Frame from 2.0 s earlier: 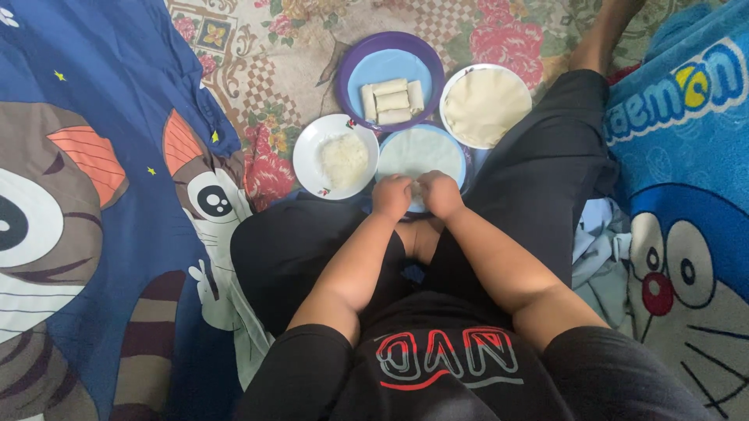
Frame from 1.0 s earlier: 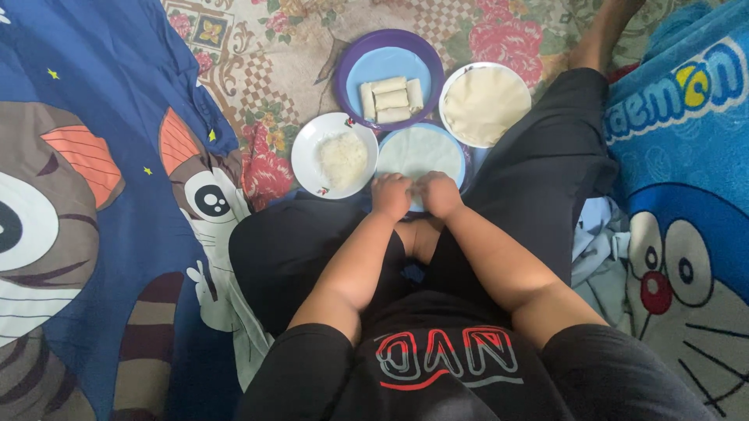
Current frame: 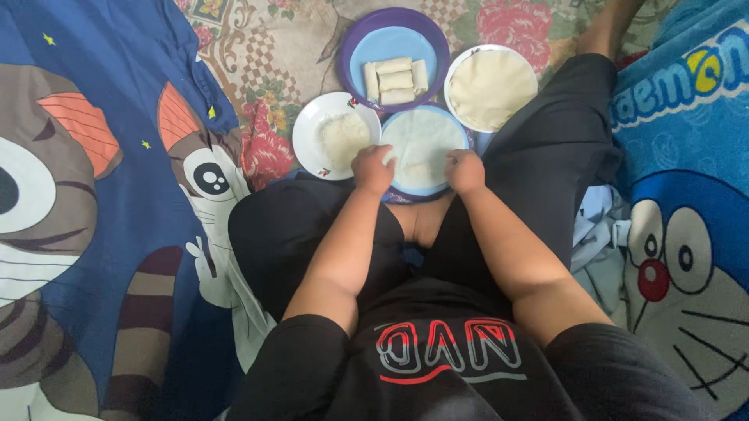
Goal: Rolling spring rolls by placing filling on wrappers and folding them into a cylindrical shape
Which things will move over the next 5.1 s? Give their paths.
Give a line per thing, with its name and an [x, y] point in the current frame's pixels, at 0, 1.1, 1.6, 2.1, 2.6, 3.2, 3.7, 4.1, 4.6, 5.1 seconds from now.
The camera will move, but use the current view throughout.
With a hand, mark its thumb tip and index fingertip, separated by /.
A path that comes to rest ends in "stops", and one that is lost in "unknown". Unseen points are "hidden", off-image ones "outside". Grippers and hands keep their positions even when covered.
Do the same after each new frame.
pinch of white shredded filling: hidden hidden hidden hidden hidden hidden hidden hidden [361, 144] [420, 163]
left hand: [395, 158]/[391, 147] [414, 174]/[415, 170] [412, 161]/[412, 162] [411, 169]/[412, 172] [359, 153]/[357, 160] [343, 158]/[342, 153] [339, 159]/[344, 160] [341, 155]/[344, 149] [356, 145]/[359, 149] [415, 164]/[414, 166]
right hand: [451, 160]/[447, 153] [425, 174]/[424, 163] [430, 169]/[425, 163] [422, 171]/[422, 163] [397, 164]/[398, 158] [356, 158]/[356, 150] [355, 161]/[361, 159] [354, 153]/[354, 150] [362, 145]/[362, 140] [421, 160]/[421, 157]

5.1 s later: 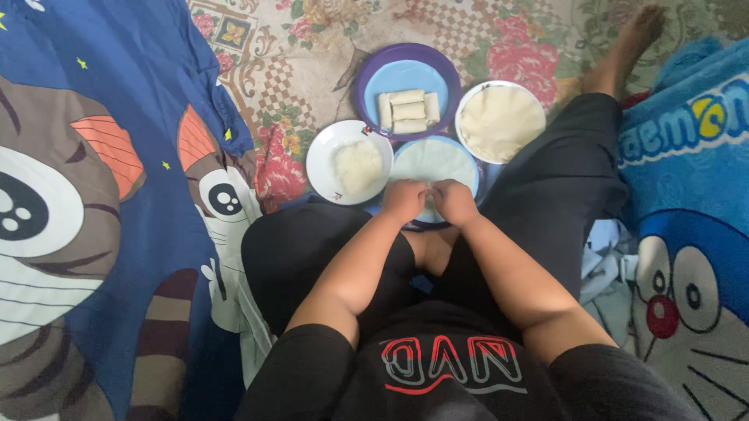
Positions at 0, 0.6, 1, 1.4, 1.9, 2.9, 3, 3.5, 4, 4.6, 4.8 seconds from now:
pinch of white shredded filling: hidden hidden hidden hidden hidden hidden hidden hidden hidden [366, 163] [388, 167]
left hand: [425, 192]/[423, 193] [418, 198]/[418, 198] [417, 196]/[416, 199] [419, 196]/[414, 203] [421, 196]/[411, 204] [357, 174]/[353, 169] [365, 171]/[362, 168] [358, 188]/[359, 177] [355, 184]/[359, 171] [364, 163]/[365, 160] [385, 169]/[386, 165]
right hand: [430, 188]/[430, 185] [429, 198]/[434, 199] [432, 193]/[433, 189] [432, 192]/[430, 188] [428, 197]/[431, 193] [407, 191]/[410, 190] [401, 188]/[403, 185] [370, 186]/[377, 175] [372, 179]/[373, 180] [363, 161]/[363, 161] [384, 166]/[385, 166]

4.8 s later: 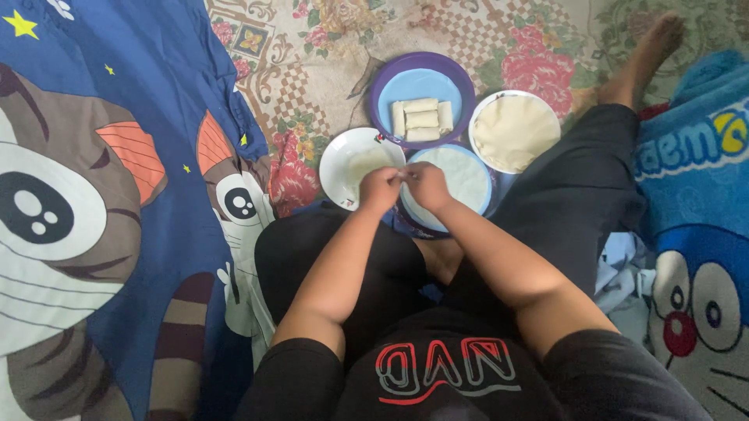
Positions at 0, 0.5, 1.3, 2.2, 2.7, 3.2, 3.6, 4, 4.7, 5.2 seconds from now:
pinch of white shredded filling: [403, 174] [443, 206] [442, 208] hidden hidden hidden hidden hidden hidden hidden
pinch of white shredded filling: hidden hidden hidden hidden hidden hidden hidden hidden [375, 169] [440, 187]
left hand: [400, 176]/[401, 172] [434, 202]/[438, 198] [433, 204]/[434, 207] [434, 202]/[435, 206] [402, 187]/[397, 191] [378, 182]/[375, 186] [375, 184]/[373, 188] [374, 187]/[377, 185] [374, 169]/[376, 167] [433, 191]/[438, 184]
right hand: [399, 173]/[400, 173] [448, 201]/[447, 197] [450, 205]/[444, 197] [447, 200]/[448, 197] [419, 192]/[422, 195] [392, 188]/[398, 188] [384, 190]/[386, 189] [383, 185]/[385, 188] [375, 165]/[371, 164] [441, 185]/[439, 184]

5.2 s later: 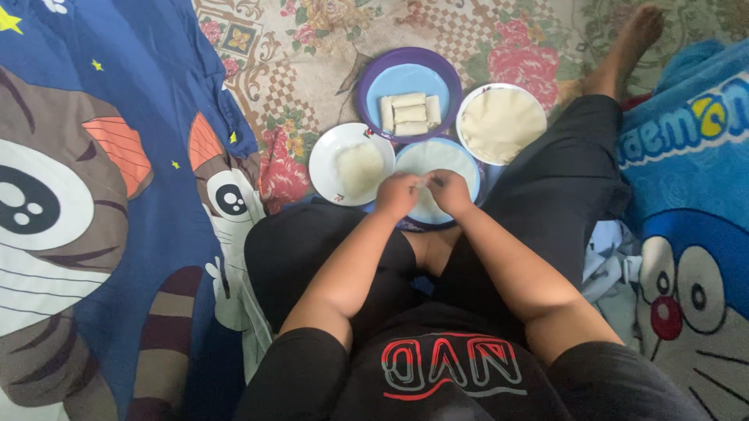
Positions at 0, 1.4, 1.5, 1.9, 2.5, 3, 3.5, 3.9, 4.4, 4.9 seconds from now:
pinch of white shredded filling: [424, 181] [425, 197] [424, 196] [424, 198] hidden hidden hidden hidden hidden hidden
left hand: [416, 185]/[422, 178] [417, 197]/[420, 192] [418, 196]/[420, 192] [416, 196]/[420, 191] [418, 200]/[415, 192] [417, 199]/[416, 191] [417, 200]/[416, 190] [416, 200]/[415, 191] [412, 200]/[410, 198] [397, 182]/[402, 180]
right hand: [424, 179]/[423, 178] [432, 194]/[429, 192] [430, 194]/[428, 191] [430, 193]/[425, 190] [456, 178]/[461, 167] [463, 156]/[475, 151] [450, 154]/[464, 150] [454, 155]/[469, 148] [447, 163]/[461, 149] [428, 186]/[432, 176]

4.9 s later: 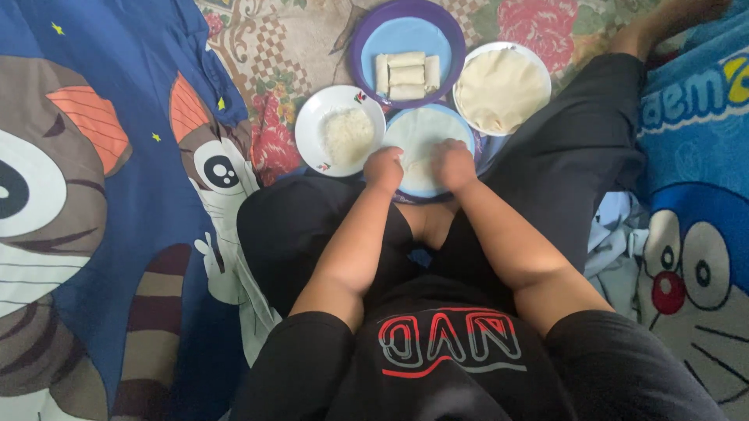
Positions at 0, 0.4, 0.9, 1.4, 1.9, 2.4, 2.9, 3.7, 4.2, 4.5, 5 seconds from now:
left hand: [396, 156]/[402, 153] [417, 172]/[415, 159] [415, 168]/[417, 151] [400, 155]/[397, 136] [416, 177]/[419, 162] [414, 170]/[417, 162] [419, 166]/[418, 158] [411, 167]/[412, 170] [401, 161]/[400, 161] [345, 149]/[346, 154] [340, 151]/[332, 145]
right hand: [430, 160]/[434, 149] [432, 168]/[433, 162] [433, 165]/[436, 156] [446, 157]/[441, 147] [433, 168]/[428, 159] [432, 165]/[430, 162] [431, 166]/[430, 162] [434, 167]/[431, 164] [417, 163]/[420, 160] [380, 157]/[385, 155] [356, 152]/[358, 144]

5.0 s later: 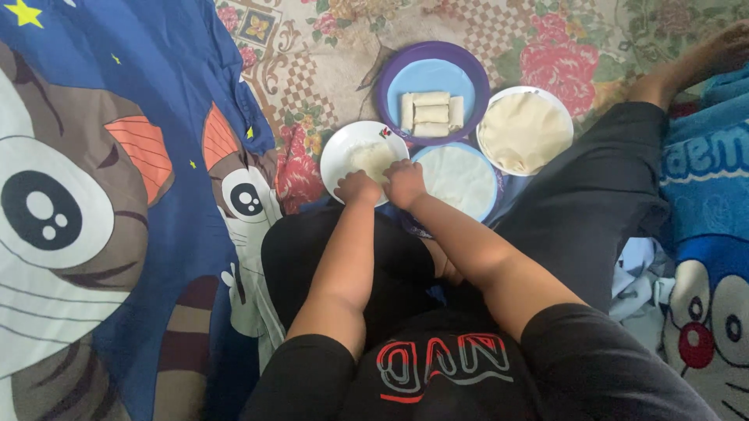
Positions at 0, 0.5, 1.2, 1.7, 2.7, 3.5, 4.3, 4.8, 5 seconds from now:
pinch of white shredded filling: hidden hidden [366, 164] [417, 172] [443, 210] [442, 211] hidden hidden hidden
left hand: [370, 184]/[361, 177] [371, 184]/[370, 179] [368, 164]/[370, 154] [407, 172]/[408, 163] [440, 211]/[440, 201] [435, 217]/[436, 198] [437, 205]/[441, 198] [441, 204]/[436, 208] [421, 177]/[421, 178]
right hand: [383, 185]/[386, 177] [384, 183]/[386, 184] [365, 164]/[365, 160] [415, 171]/[418, 168] [451, 210]/[448, 202] [443, 211]/[440, 200] [447, 207]/[443, 203] [447, 204]/[449, 202] [430, 191]/[432, 188]

